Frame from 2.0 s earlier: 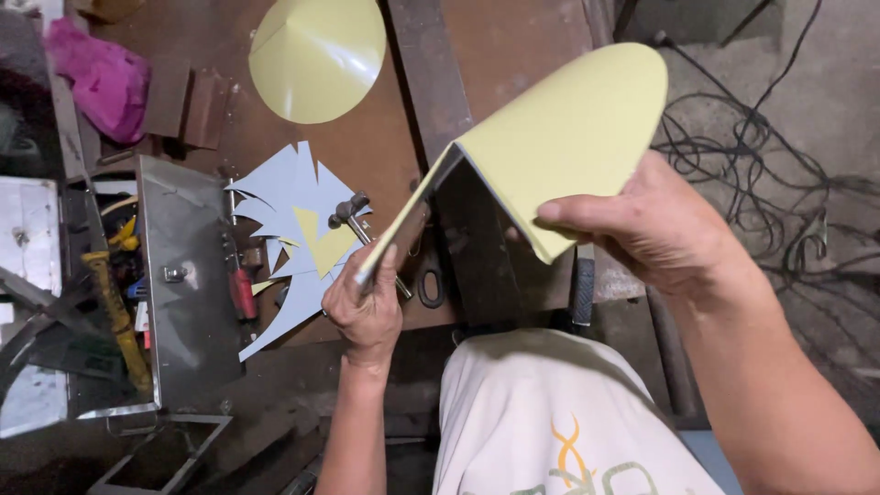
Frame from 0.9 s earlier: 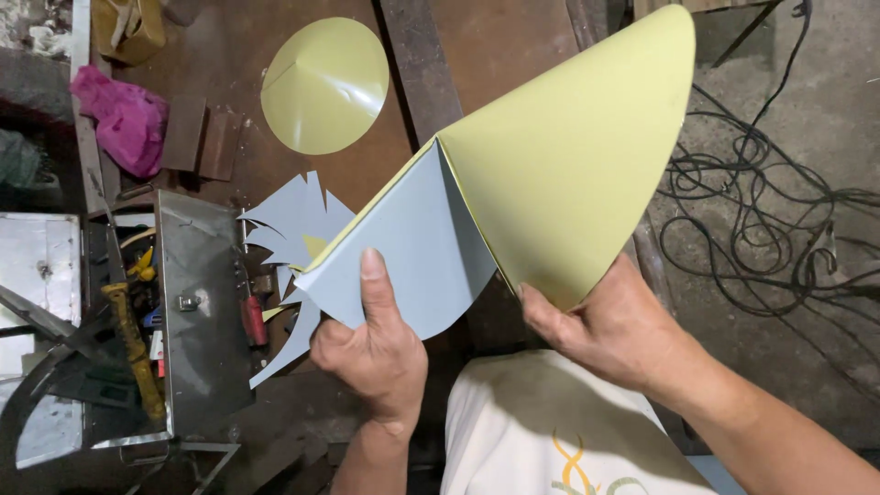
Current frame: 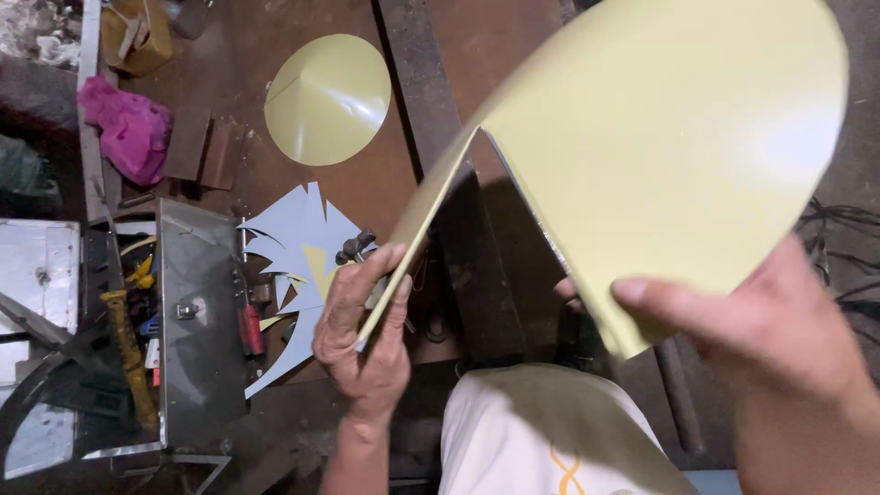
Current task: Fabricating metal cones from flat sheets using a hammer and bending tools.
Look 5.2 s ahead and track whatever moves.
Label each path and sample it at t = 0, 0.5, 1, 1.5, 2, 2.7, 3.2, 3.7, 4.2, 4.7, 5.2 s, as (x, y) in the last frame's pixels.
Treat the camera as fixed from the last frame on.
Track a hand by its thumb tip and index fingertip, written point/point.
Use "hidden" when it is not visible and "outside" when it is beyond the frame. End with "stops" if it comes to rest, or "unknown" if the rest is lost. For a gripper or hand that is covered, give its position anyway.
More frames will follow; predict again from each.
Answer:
yellow and grey notched sheet-metal cone blank: (605, 165) (500, 249) (510, 271) (512, 280) (500, 275) (476, 256) (540, 287) (582, 300) (599, 309) (574, 300) (574, 292)
left hand: (405, 279)/(389, 248) (367, 242)/(359, 226) (390, 198)/(395, 197) (396, 219)/(399, 217) (399, 213)/(400, 211) (405, 206)/(408, 204) (399, 257)/(405, 244) (468, 311)/(440, 255) (507, 379)/(480, 292) (482, 370)/(467, 282) (500, 367)/(474, 297)
right hand: (623, 278)/(606, 194) (587, 161)/(579, 127) (537, 160)/(569, 55) (540, 157)/(561, 118) (555, 145)/(561, 108) (614, 206)/(636, 194) (652, 330)/(637, 313) (676, 360)/(643, 340) (653, 389)/(608, 381) (622, 329)/(616, 342) (627, 314)/(629, 295)

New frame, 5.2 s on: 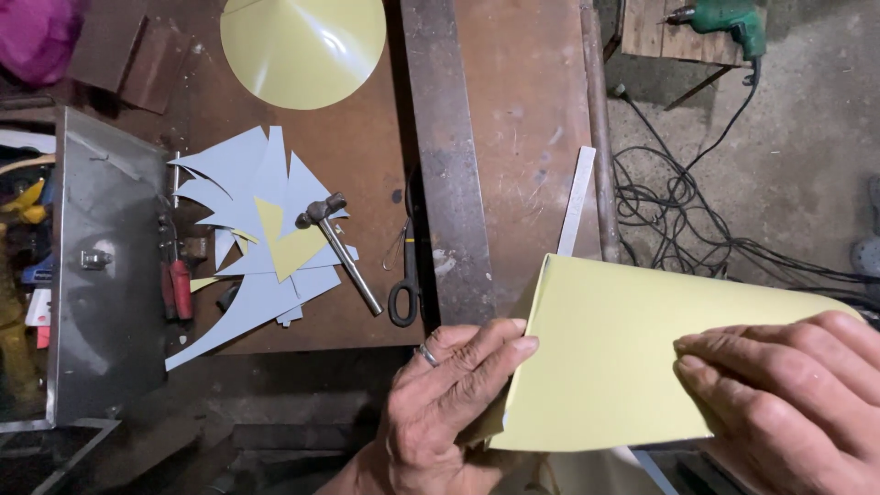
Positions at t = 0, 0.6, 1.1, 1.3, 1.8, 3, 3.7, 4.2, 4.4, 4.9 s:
yellow and grey notched sheet-metal cone blank: (633, 351) (615, 345) (621, 362) (621, 366) (621, 384) (596, 402) (585, 380) (564, 417) (559, 407) (574, 403)
left hand: (536, 421)/(521, 337) (504, 420)/(515, 345) (513, 413)/(506, 343) (514, 416)/(509, 346) (506, 460)/(504, 368) (484, 447)/(493, 383) (463, 415)/(489, 369) (510, 479)/(521, 461) (522, 475)/(531, 437) (457, 394)/(460, 358)
right hand: (670, 377)/(686, 363) (693, 405)/(726, 349) (688, 384)/(692, 405) (678, 385)/(683, 407) (672, 406)/(668, 413) (704, 484)/(690, 385) (721, 393)/(715, 341) outside/(625, 445) outside/(593, 420) (643, 480)/(586, 404)

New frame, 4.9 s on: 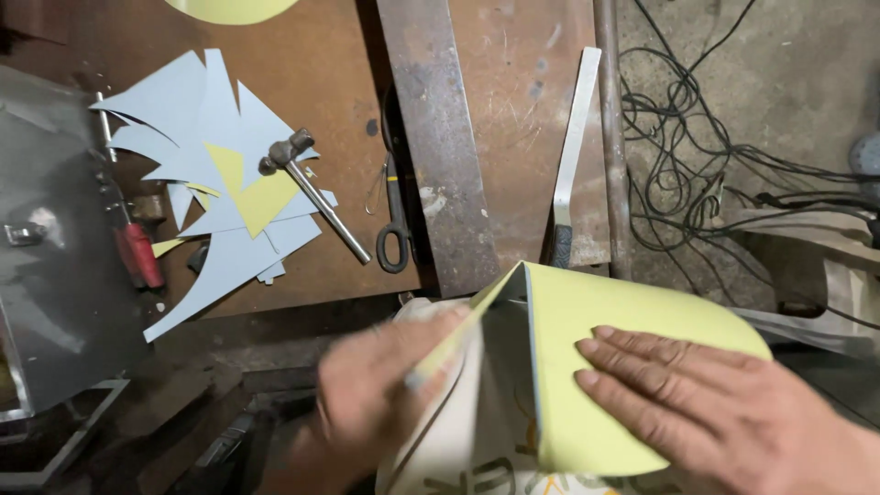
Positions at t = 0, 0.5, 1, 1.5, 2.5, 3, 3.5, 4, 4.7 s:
yellow and grey notched sheet-metal cone blank: (577, 357) (554, 199) (535, 248) (540, 294) (514, 322) (507, 318) (507, 316) (522, 308) (362, 88)
left hand: (446, 353)/(448, 315) (434, 183)/(458, 147) (445, 101)/(447, 96) (483, 148)/(480, 143) (454, 146)/(457, 204) (444, 158)/(446, 209) (437, 177)/(453, 194) (448, 171)/(460, 190) outside
right hand: (650, 430)/(591, 357) (762, 139)/(766, 97) (617, 98)/(636, 40) (547, 188)/(553, 145) (494, 217)/(516, 179) (485, 220)/(490, 167) (492, 214)/(507, 179) (497, 194)/(484, 154) outside

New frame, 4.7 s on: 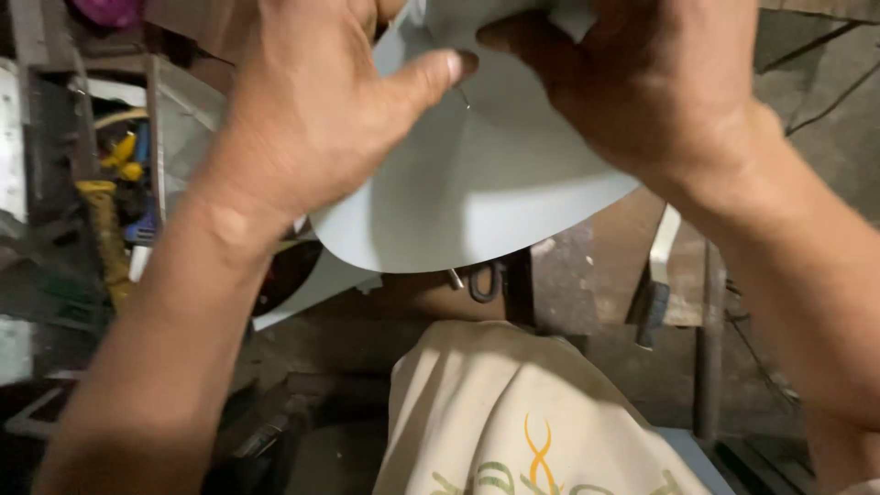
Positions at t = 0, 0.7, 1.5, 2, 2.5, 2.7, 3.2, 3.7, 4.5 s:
yellow and grey notched sheet-metal cone blank: (474, 151) (396, 185) outside outside outside (391, 29) (411, 60) (416, 67) (417, 49)
left hand: (452, 68)/(430, 37) (385, 114)/(390, 73) (318, 43)/(314, 3) outside (374, 30)/(377, 7) (379, 63)/(386, 41) (401, 130)/(409, 92) (425, 81)/(380, 20) (433, 76)/(391, 15)
right hand: (524, 46)/(528, 4) (430, 103)/(442, 84) outside outside (401, 59)/(404, 42) (414, 105)/(419, 87) (436, 143)/(452, 115) (443, 162)/(446, 159) (436, 133)/(444, 128)

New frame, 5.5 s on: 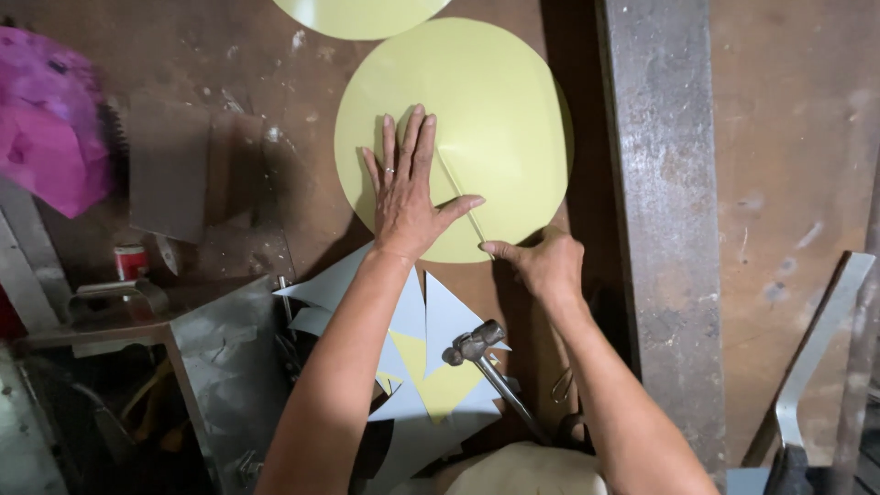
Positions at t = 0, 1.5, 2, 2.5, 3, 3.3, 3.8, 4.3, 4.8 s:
ball-peen hammer with steel handle: (500, 382) (444, 195) (443, 188) (427, 200) (443, 189) (447, 180) (522, 319) (522, 329) (522, 329)
left hand: (481, 205)/(426, 116) (484, 197)/(418, 113) (487, 201)/(424, 110) (432, 194)/(415, 116) (447, 198)/(423, 113) (426, 187)/(427, 102) (479, 202)/(412, 105) (473, 199)/(407, 106) (473, 197)/(406, 106)
right hand: (484, 247)/(519, 237) (471, 173)/(495, 208) (469, 173)/(498, 196) (475, 175)/(487, 204) (475, 168)/(494, 207) (482, 168)/(498, 204) (529, 308)/(552, 314) (537, 210)/(531, 206) (529, 200)/(525, 209)

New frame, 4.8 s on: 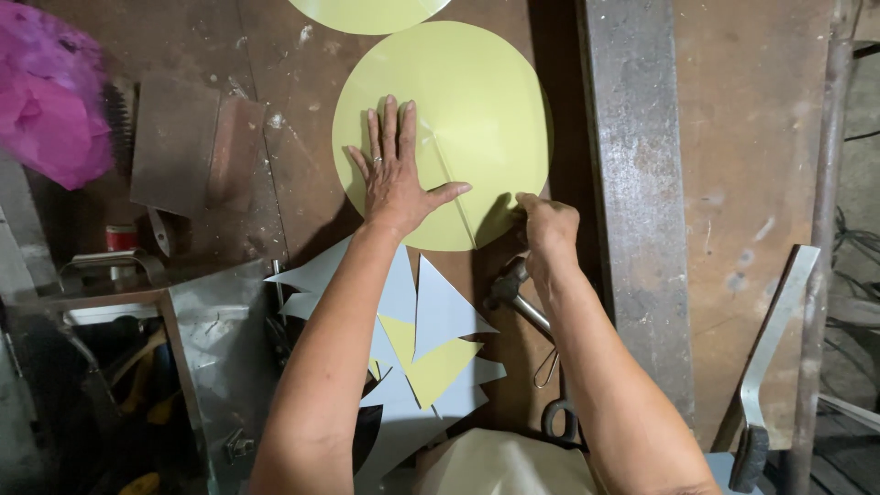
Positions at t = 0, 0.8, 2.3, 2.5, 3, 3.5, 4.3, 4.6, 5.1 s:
yellow and grey notched sheet-metal cone blank: (441, 135) (440, 137) (440, 188) (527, 306) outside (718, 394) (642, 283) (664, 302) (619, 285)
left hand: (467, 191)/(405, 102) (462, 186)/(392, 95) (419, 268)/(415, 240) (460, 356)/(468, 342) outside/(594, 475) (566, 377)/(555, 342) (531, 328)/(521, 303) (542, 334)/(529, 314) (553, 367)/(539, 343)
right hand: (520, 194)/(516, 203) (505, 219)/(503, 225) (435, 256)/(441, 232) (495, 363)/(501, 334) outside (845, 490)/(868, 491) (816, 391)/(754, 357) (775, 364)/(773, 333) (817, 333)/(789, 321)

